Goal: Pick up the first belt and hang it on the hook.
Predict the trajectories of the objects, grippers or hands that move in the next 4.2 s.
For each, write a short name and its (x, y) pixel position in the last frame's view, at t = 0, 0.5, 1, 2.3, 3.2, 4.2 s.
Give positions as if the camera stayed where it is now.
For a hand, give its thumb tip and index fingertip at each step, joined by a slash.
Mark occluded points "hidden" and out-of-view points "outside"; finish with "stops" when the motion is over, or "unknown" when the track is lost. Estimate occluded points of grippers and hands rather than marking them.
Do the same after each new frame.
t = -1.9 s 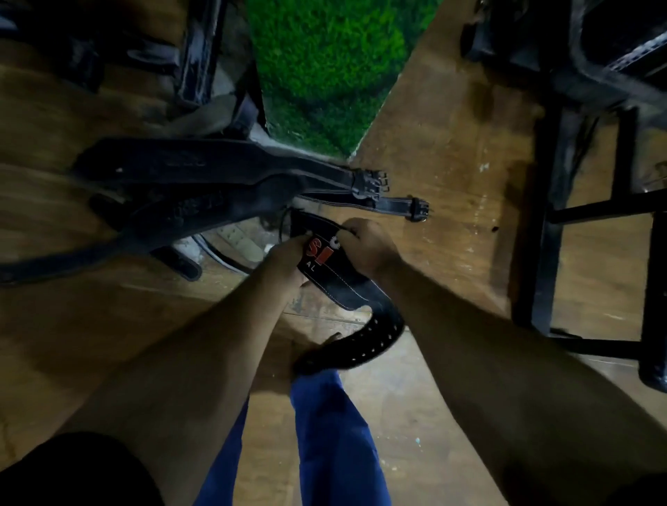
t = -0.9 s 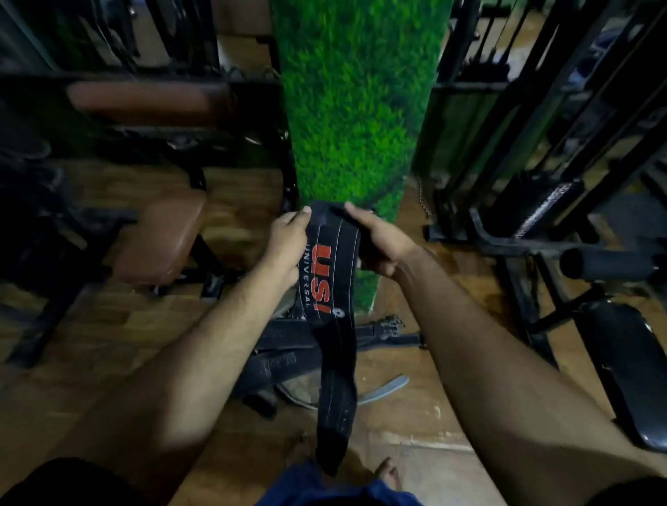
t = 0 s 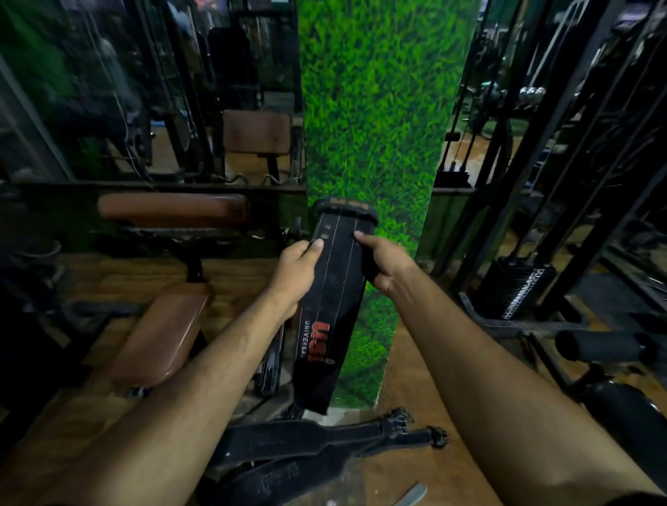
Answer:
wide black belt with red USI logo: (328, 318) (370, 264) (418, 181) (376, 179) (344, 205) (318, 216)
left hand: (322, 243)/(329, 254) (372, 131)/(373, 145) (429, 69)/(396, 102) (374, 118)/(369, 120) (300, 3)/(302, 27) (271, 8)/(266, 23)
right hand: (348, 240)/(344, 242) (397, 84)/(400, 113) outside outside (351, 190)/(349, 217) (351, 84)/(345, 122)

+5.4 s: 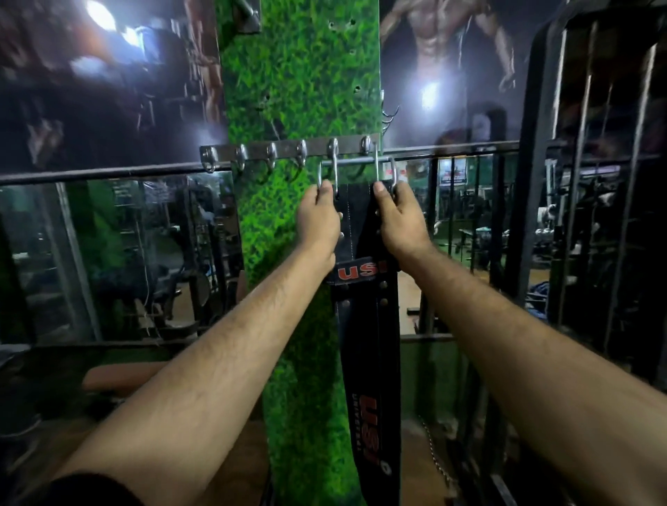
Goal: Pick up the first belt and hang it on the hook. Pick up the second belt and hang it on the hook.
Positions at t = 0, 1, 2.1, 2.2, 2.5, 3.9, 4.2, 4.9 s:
wide black belt with red USI logo: (371, 381) (373, 372) (360, 385) (361, 390) (363, 413) (365, 363) stops
left hand: (323, 184)/(332, 187) (344, 207)/(361, 216) (359, 454)/(352, 469) (360, 468)/(348, 489) outside unknown
right hand: (375, 181)/(373, 195) (389, 205)/(377, 227) (368, 450)/(376, 464) (367, 469)/(378, 488) (370, 503)/outside outside outside outside

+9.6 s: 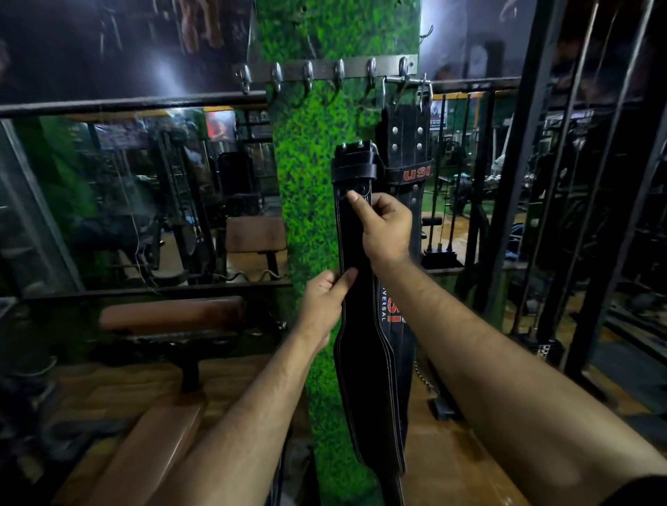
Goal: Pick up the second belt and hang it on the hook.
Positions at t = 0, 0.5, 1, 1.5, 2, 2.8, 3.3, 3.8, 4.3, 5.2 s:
plain black belt with white stitching: (366, 376) (354, 360) (351, 370) (346, 370) (361, 381) (346, 364) (339, 360) (286, 402) (273, 395) (387, 305)
left hand: (357, 266)/(355, 284) (354, 259)/(350, 267) (352, 324)/(344, 332) (348, 263)/(350, 254) (345, 193)/(350, 200) (304, 184)/(311, 190) (282, 185)/(291, 189) (295, 220)/(294, 218) (284, 198)/(282, 197) (352, 114)/(362, 120)
right hand: (350, 195)/(360, 219) (362, 177)/(369, 201) (363, 196)/(375, 218) (360, 186)/(369, 206) (344, 221)/(352, 245) (320, 281)/(317, 282) (336, 359)/(355, 338) (323, 214)/(310, 226) (316, 202)/(322, 221) (370, 114)/(375, 128)

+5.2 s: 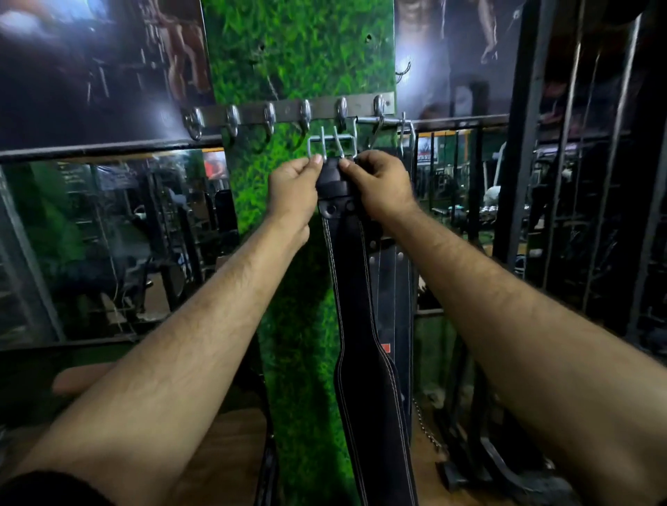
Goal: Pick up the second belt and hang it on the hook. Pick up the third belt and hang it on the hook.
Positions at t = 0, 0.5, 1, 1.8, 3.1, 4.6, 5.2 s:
plain black belt with white stitching: (370, 402) (353, 374) (346, 378) (358, 371) (336, 477) hidden hidden
left hand: (318, 160)/(329, 168) (320, 126)/(328, 143) (328, 173)/(336, 174) (349, 338)/(350, 337) outside outside outside
right hand: (341, 160)/(348, 175) (344, 132)/(349, 154) (354, 164)/(347, 183) (354, 335)/(360, 346) outside outside outside

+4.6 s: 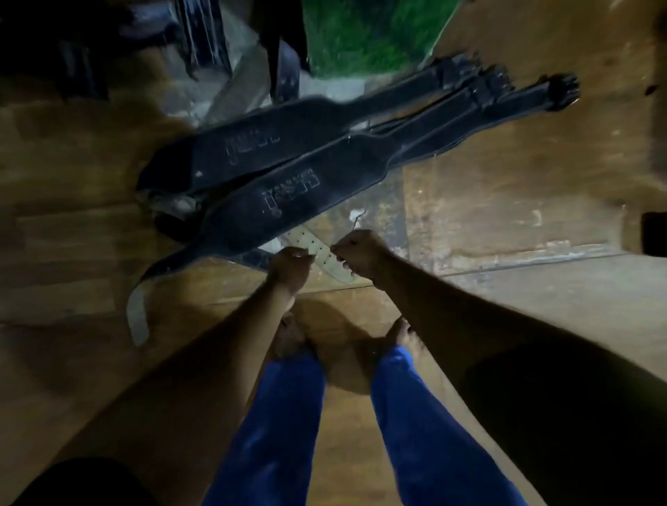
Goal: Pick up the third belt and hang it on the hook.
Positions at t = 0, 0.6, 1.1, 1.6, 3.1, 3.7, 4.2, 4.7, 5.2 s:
black Iron Blast belt with tan lining: (459, 130) (317, 258) (344, 158) (434, 148) hidden hidden hidden hidden hidden
left hand: (317, 255)/(312, 257) (310, 233)/(309, 235) unknown
right hand: (332, 249)/(336, 256) (312, 252)/(313, 248) (348, 214)/(341, 236) (409, 214)/(387, 239) unknown

